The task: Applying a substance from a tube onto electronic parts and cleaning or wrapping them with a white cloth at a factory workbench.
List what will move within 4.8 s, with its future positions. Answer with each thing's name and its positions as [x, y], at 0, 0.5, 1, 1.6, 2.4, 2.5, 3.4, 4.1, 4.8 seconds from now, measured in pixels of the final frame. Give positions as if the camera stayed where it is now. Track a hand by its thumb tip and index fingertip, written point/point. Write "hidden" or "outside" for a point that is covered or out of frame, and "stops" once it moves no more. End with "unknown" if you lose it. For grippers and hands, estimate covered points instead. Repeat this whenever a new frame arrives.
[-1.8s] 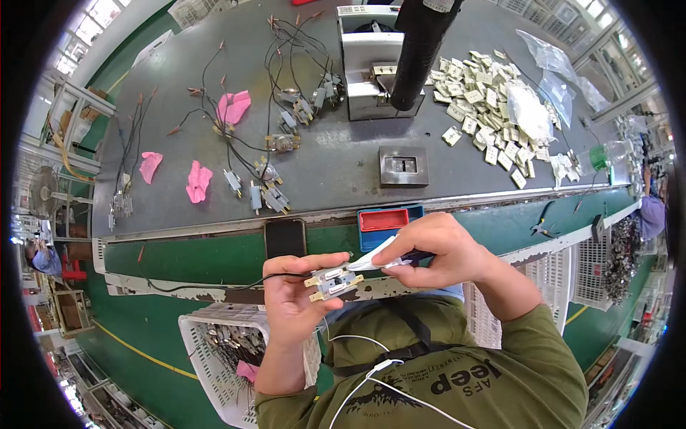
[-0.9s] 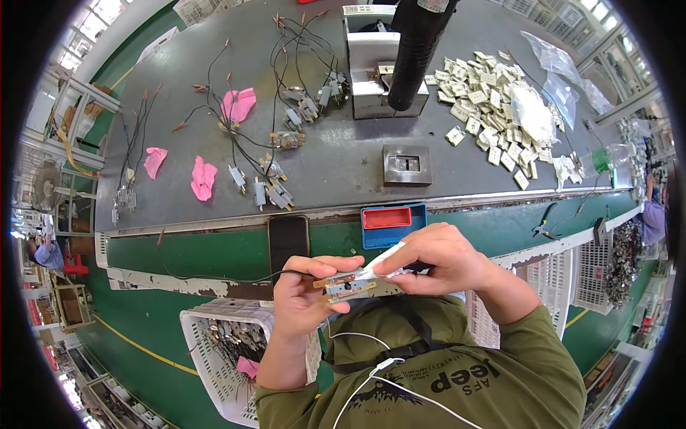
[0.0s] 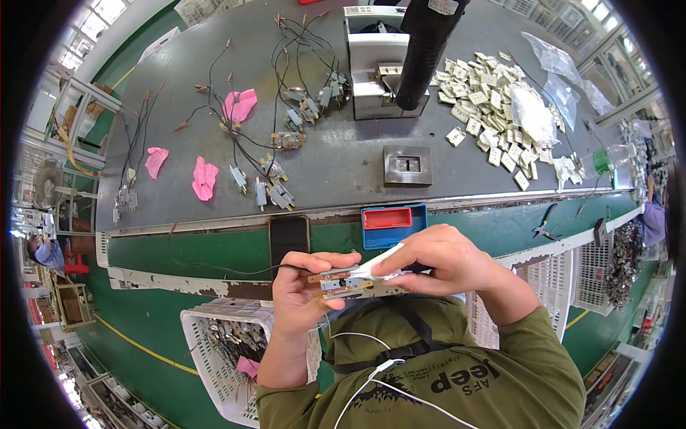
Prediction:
white cloth: [377, 264] [380, 258] [378, 260] [379, 261] [374, 265] [373, 266] [379, 262] [390, 269] [381, 278]
small screwdriver with dark blue handle: [414, 268] [415, 263] [413, 267] [414, 266] [409, 268] [409, 268] [416, 268] [427, 271] hidden
right hand: [391, 285]/[384, 271] [392, 283]/[386, 268] [394, 286]/[380, 268] [392, 285]/[386, 267] [391, 285]/[382, 270] [390, 287]/[381, 273] [394, 287]/[387, 270] [405, 290]/[396, 274] [395, 296]/[384, 282]

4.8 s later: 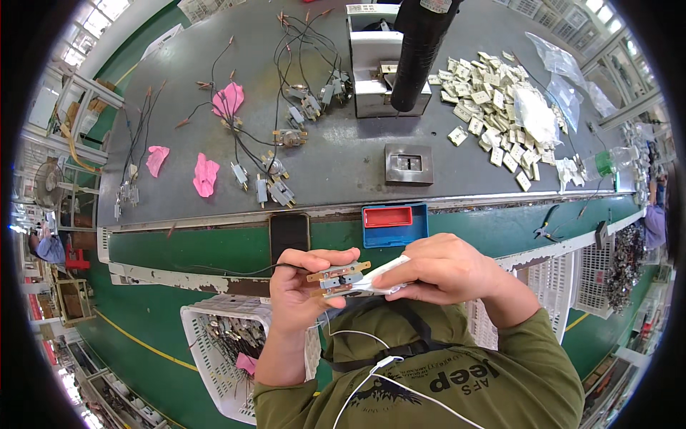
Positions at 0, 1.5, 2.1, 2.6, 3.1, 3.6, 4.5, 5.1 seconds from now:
grey switch part with brass terminals and black wire: hidden [336, 275] [337, 275] [339, 276] [341, 277] [343, 278] [217, 330] hidden
white cloth: [379, 278] [378, 275] [378, 272] [379, 272] [380, 276] [382, 277] [436, 203] [376, 241]
small screwdriver with dark blue handle: hidden [411, 280] [411, 277] [414, 276] hidden hidden hidden [405, 245]
right hand: [393, 296]/[383, 281] [393, 296]/[382, 280] [392, 293]/[381, 277] [394, 294]/[383, 278] [396, 297]/[384, 279] [400, 297]/[388, 281] [445, 210]/[441, 201] [388, 263]/[378, 204]

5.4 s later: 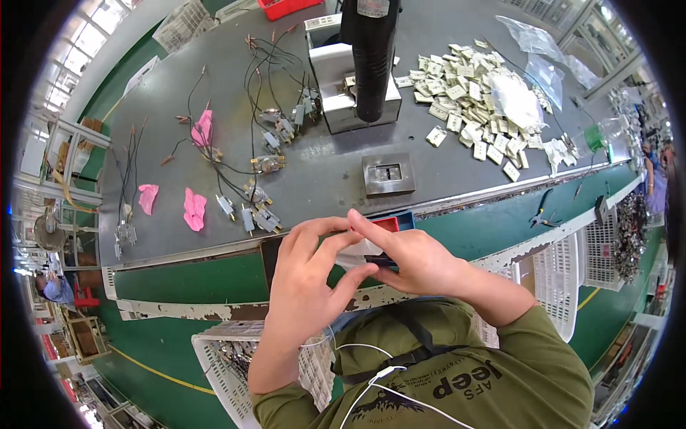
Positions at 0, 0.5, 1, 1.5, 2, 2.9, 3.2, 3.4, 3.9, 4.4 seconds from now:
white cloth: [356, 252] [346, 256] [327, 261] [331, 253] [349, 237] [352, 246] [339, 249] [324, 246] [294, 242] [281, 257]
small screwdriver with dark blue handle: [379, 260] [387, 261] [390, 244] [380, 242] [381, 249] [420, 215] [400, 212] [374, 216] [329, 295] [333, 245]
left hand: [365, 270]/[355, 238] [326, 238]/[326, 233] [310, 232]/[313, 223] [312, 230]/[316, 222] [357, 259]/[339, 238] [298, 228]/[302, 223] [305, 228]/[299, 221] [309, 230]/[303, 224] [286, 221]/[283, 217] [270, 224]/[268, 219]
right hand: [372, 275]/[351, 211] [373, 287]/[363, 205] [366, 256]/[363, 230] [353, 261]/[353, 251] [351, 256]/[360, 245] [391, 225]/[395, 226] [381, 218]/[382, 222] [363, 224]/[360, 222] [335, 312]/[306, 292] [335, 259]/[312, 239]

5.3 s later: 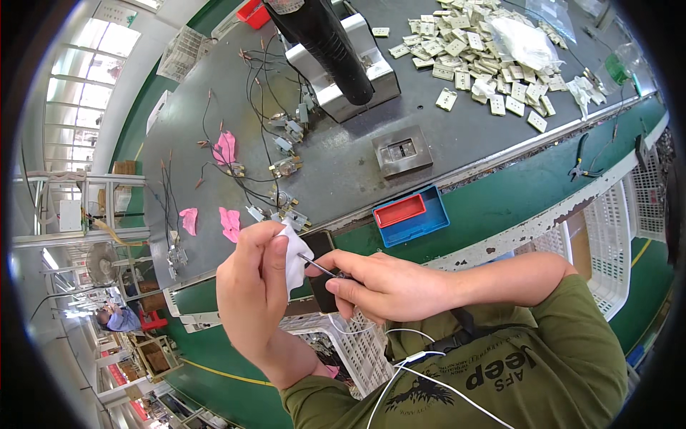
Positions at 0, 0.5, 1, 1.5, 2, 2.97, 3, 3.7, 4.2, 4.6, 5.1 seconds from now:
white cloth: [295, 255] [327, 247] [332, 257] [335, 264] [340, 260] [322, 271] [322, 269] [336, 229] [338, 243] [349, 238] [402, 210]
small screwdriver with dark blue handle: [337, 275] [360, 270] [359, 268] [360, 246] [357, 257] [351, 284] [353, 283] [368, 264] [379, 253] [388, 244] [437, 214]
left hand: [279, 238]/[277, 233] [334, 296]/[312, 267] [319, 260]/[306, 251] [324, 263]/[316, 258] [326, 262]/[316, 259] [304, 260]/[298, 251] [304, 259]/[299, 250] [366, 268]/[337, 249] [325, 245]/[320, 231] [334, 238]/[333, 224] [290, 228]/[267, 218]
right hand: [335, 286]/[321, 277] [348, 277]/[328, 252] [348, 284]/[330, 253] [347, 265]/[338, 248] [353, 267]/[344, 238] [351, 275]/[323, 246] [350, 274]/[321, 246] [347, 228]/[339, 215] [340, 238]/[343, 229] [360, 253]/[354, 227] [410, 219]/[408, 208]

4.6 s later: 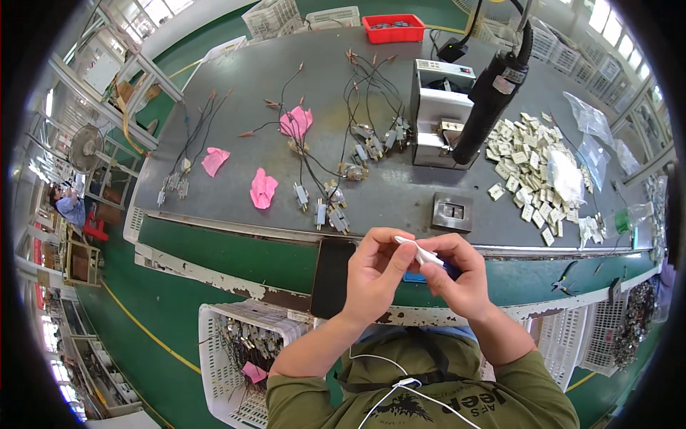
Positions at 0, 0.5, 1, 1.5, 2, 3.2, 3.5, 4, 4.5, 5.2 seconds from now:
white cloth: [419, 253] [447, 253] [443, 255] [440, 256] [456, 253] [449, 263] [438, 279] [422, 286] stops
small screwdriver with dark blue handle: [448, 269] [471, 267] [468, 269] [466, 270] [482, 260] [477, 268] [472, 282] [453, 287] stops
grey switch part with brass terminals and black wire: [320, 213] [321, 213] [318, 206] [330, 257] [333, 311] [366, 290] [383, 289] [391, 298] stops
left hand: [409, 248]/[409, 237] [327, 224]/[311, 204] [324, 209]/[314, 203] [317, 232]/[346, 234] [355, 323]/[336, 292] [380, 318]/[352, 275] [391, 318]/[370, 276] [398, 325]/[379, 281] [396, 327]/[382, 286] [397, 324]/[384, 284]
right hand: [425, 268]/[423, 247] [451, 262]/[451, 254] [446, 264]/[446, 256] [444, 265]/[444, 258] [467, 259]/[466, 253] [462, 272]/[458, 263] [451, 288]/[446, 278] [433, 298]/[429, 289] stops

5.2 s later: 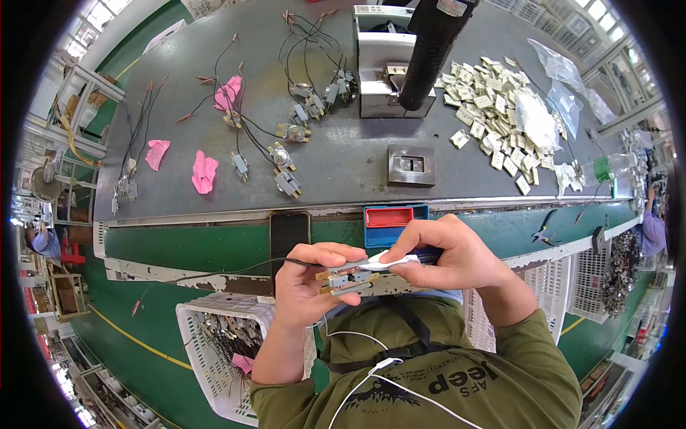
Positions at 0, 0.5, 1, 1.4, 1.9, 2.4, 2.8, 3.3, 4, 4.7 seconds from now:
white cloth: [386, 261] [384, 264] [383, 263] [383, 262] [382, 262] [384, 262] [394, 265] [382, 279] [380, 274] [381, 269]
small screwdriver with dark blue handle: [422, 255] [421, 259] [422, 257] [422, 257] [420, 257] [423, 256] [437, 258] [417, 272] [415, 268] [419, 263]

